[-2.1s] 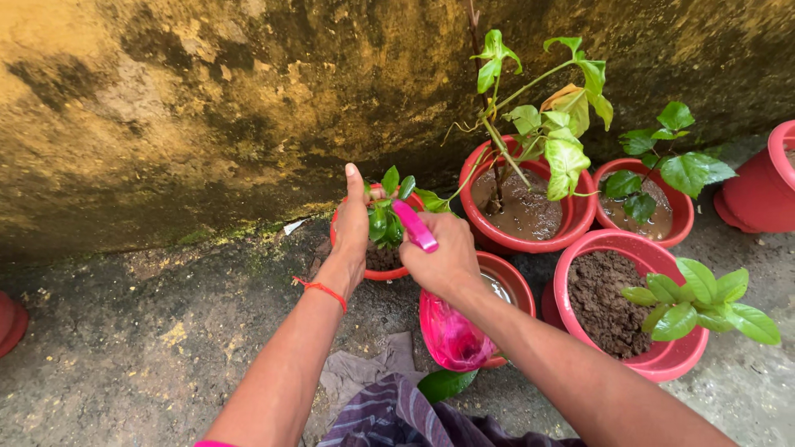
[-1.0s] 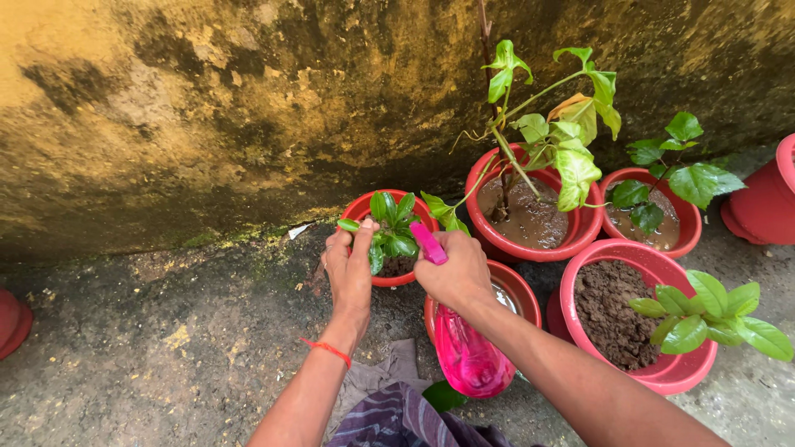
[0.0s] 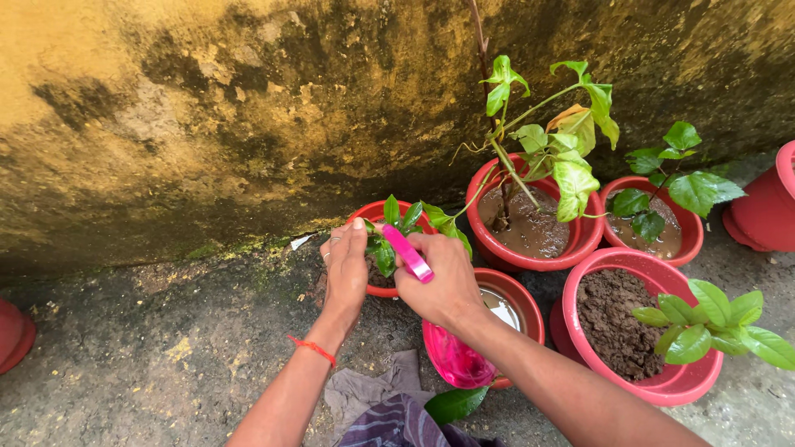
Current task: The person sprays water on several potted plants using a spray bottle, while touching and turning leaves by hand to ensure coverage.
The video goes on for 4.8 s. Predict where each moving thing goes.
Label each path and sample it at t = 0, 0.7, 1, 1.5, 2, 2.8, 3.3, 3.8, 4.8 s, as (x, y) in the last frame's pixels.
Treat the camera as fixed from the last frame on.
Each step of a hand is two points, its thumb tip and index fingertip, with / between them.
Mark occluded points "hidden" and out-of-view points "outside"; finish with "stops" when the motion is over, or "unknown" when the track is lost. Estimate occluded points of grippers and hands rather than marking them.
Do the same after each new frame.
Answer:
pink spray bottle: (453, 346) (475, 357) (474, 358) (484, 358) (479, 377) (470, 369) (465, 363) (467, 360) (459, 354)
left hand: (358, 221)/(373, 230) (377, 218)/(390, 227) (386, 222)/(392, 228) (362, 217)/(370, 207) (364, 246)/(372, 241) (366, 256)/(396, 253) (369, 253)/(391, 248) (372, 250)/(391, 251) (368, 241)/(392, 237)
right hand: (407, 267)/(407, 268) (431, 277)/(431, 275) (427, 279)/(427, 276) (443, 274)/(442, 274) (432, 297)/(429, 295) (429, 287)/(425, 278) (429, 278)/(429, 271) (432, 279)/(427, 279) (424, 276)/(420, 276)

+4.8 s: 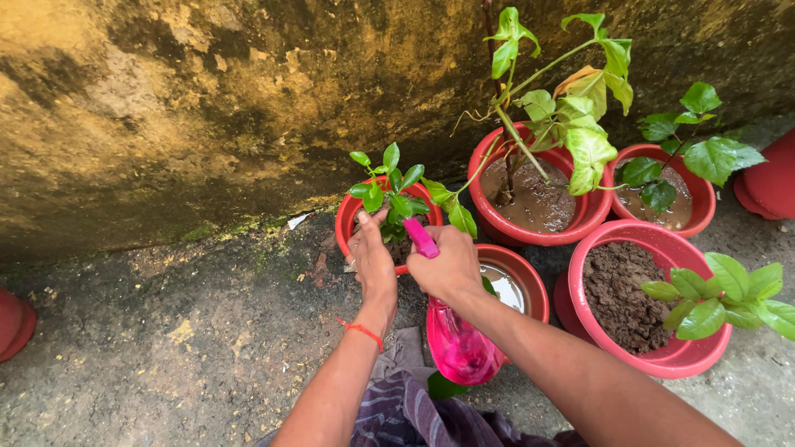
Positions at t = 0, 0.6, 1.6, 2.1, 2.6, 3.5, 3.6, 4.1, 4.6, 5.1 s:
pink spray bottle: (458, 333) (453, 343) (468, 329) (482, 325) (469, 329) (467, 319) (464, 319) (459, 322) (468, 353) (466, 358)
left hand: (362, 219)/(387, 214) (356, 222)/(382, 214) (382, 241)/(413, 241) (366, 231)/(411, 220) (376, 224)/(396, 215) (343, 207)/(367, 200) (343, 205)/(371, 195) (333, 211)/(355, 204) (352, 225)/(375, 230) (352, 235)/(377, 237)
right hand: (420, 253)/(417, 254) (407, 265)/(405, 270) (432, 249)/(433, 234) (430, 243)/(435, 238) (423, 241)/(423, 234) (430, 231)/(427, 223) (427, 231)/(425, 223) (423, 236)/(419, 239) (425, 272)/(423, 264) (413, 279)/(420, 256)

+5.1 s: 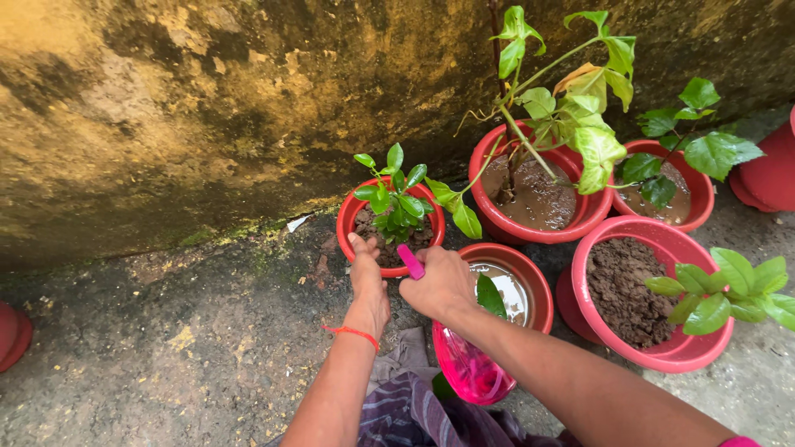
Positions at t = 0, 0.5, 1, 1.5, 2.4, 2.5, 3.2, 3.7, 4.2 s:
pink spray bottle: (468, 359) (452, 351) (450, 346) (470, 339) (594, 377) (612, 402) (649, 423) (638, 416) (632, 417)
left hand: (351, 237)/(376, 238) (348, 232)/(366, 226) (351, 229)/(373, 226) (374, 252)/(391, 245) (474, 272)/(464, 281) (490, 280)/(467, 291) (497, 282)/(488, 286) (446, 303)/(454, 320) (440, 275)/(453, 287)
right hand: (413, 281)/(420, 257) (406, 271)/(407, 249) (397, 266)/(402, 250) (431, 257)/(432, 244) (565, 280)/(562, 281) (563, 308)/(563, 298) (576, 347)/(572, 346) (564, 345)/(562, 327) (556, 352)/(550, 340)

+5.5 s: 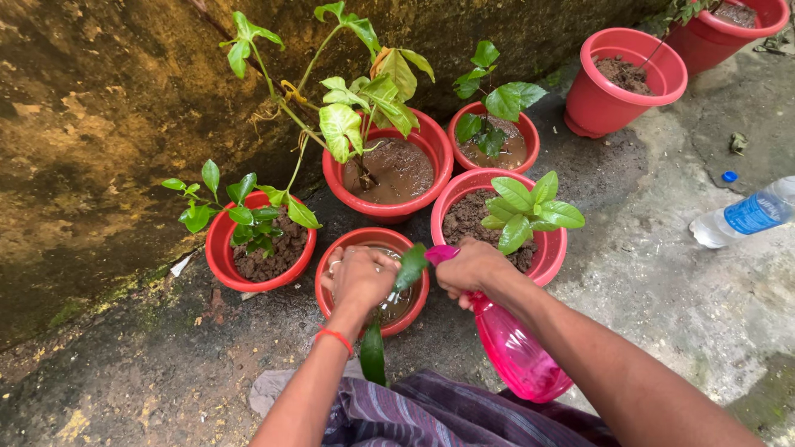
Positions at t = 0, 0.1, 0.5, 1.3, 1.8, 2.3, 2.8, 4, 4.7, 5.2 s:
pink spray bottle: (511, 340) (503, 338) (490, 339) (483, 336) (477, 333) (463, 328) (445, 332) (433, 333) (436, 327) (428, 315)
left hand: (399, 268)/(394, 268) (395, 259)/(390, 262) (382, 248)/(379, 252) (369, 243)/(370, 246) (373, 240)/(375, 245) (366, 240)/(361, 233) (294, 205)/(285, 189) (328, 193)/(339, 194) (328, 191)/(339, 195) (307, 166)/(278, 154)
right hand: (450, 281)/(455, 266) (445, 280)/(450, 267) (433, 284)/(439, 267) (421, 277)/(426, 268) (418, 261)/(423, 266) (410, 248)/(407, 251) (392, 256)/(387, 263) (376, 262)/(376, 261) (389, 249)/(389, 253) (394, 224)/(397, 231)

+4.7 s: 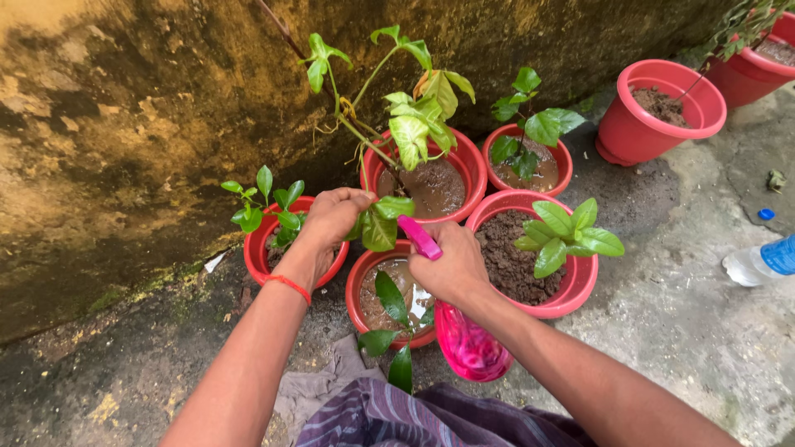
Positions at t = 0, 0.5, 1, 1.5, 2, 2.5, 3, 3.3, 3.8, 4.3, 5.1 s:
pink spray bottle: (466, 333) (459, 320) (456, 302) (451, 313) (447, 309) (452, 309) (462, 315) (457, 314) (459, 300) (458, 264) (453, 220)
left hand: (367, 196)/(375, 201) (351, 172)/(324, 158) (388, 143)/(383, 154) (400, 166)/(386, 164) (380, 137)/(369, 144) (400, 113)/(384, 133) (399, 142)/(397, 156) (395, 145)/(394, 157) (383, 143)/(382, 153) (376, 120)/(376, 128) (426, 51)/(397, 37)
right hand: (424, 255)/(423, 259) (431, 231)/(433, 238) (449, 214)/(448, 213) (423, 230)/(424, 226) (434, 216)/(433, 217) (431, 219)/(432, 218) (432, 229)/(433, 230) (433, 222)/(432, 222) (448, 210)/(447, 208) (449, 166)/(444, 168) (463, 119)/(459, 117)

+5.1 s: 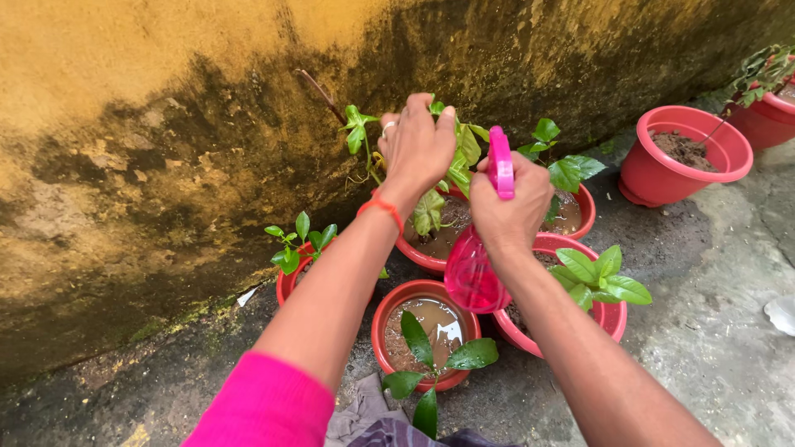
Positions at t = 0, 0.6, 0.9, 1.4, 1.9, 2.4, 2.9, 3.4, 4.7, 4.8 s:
pink spray bottle: (476, 264) (497, 288) (497, 292) (495, 290) (480, 275) (429, 299) (420, 297) (434, 301) (504, 308) (510, 313)
left hand: (451, 110)/(425, 97) (439, 119)/(421, 111) (436, 122)/(418, 111) (439, 138)/(416, 123) (338, 172)/(332, 162) (343, 128)/(354, 141) (360, 159)/(367, 149) (365, 165)/(369, 154) (465, 179)/(460, 176) (457, 182)/(456, 175)
right hand: (485, 173)/(482, 170) (476, 196)/(470, 195) (472, 193)/(469, 204) (473, 196)/(464, 202) (449, 171)/(444, 178) (383, 208)/(383, 212) (384, 203)/(377, 205) (412, 202)/(407, 206) (507, 223)/(499, 227) (499, 229)/(495, 231)

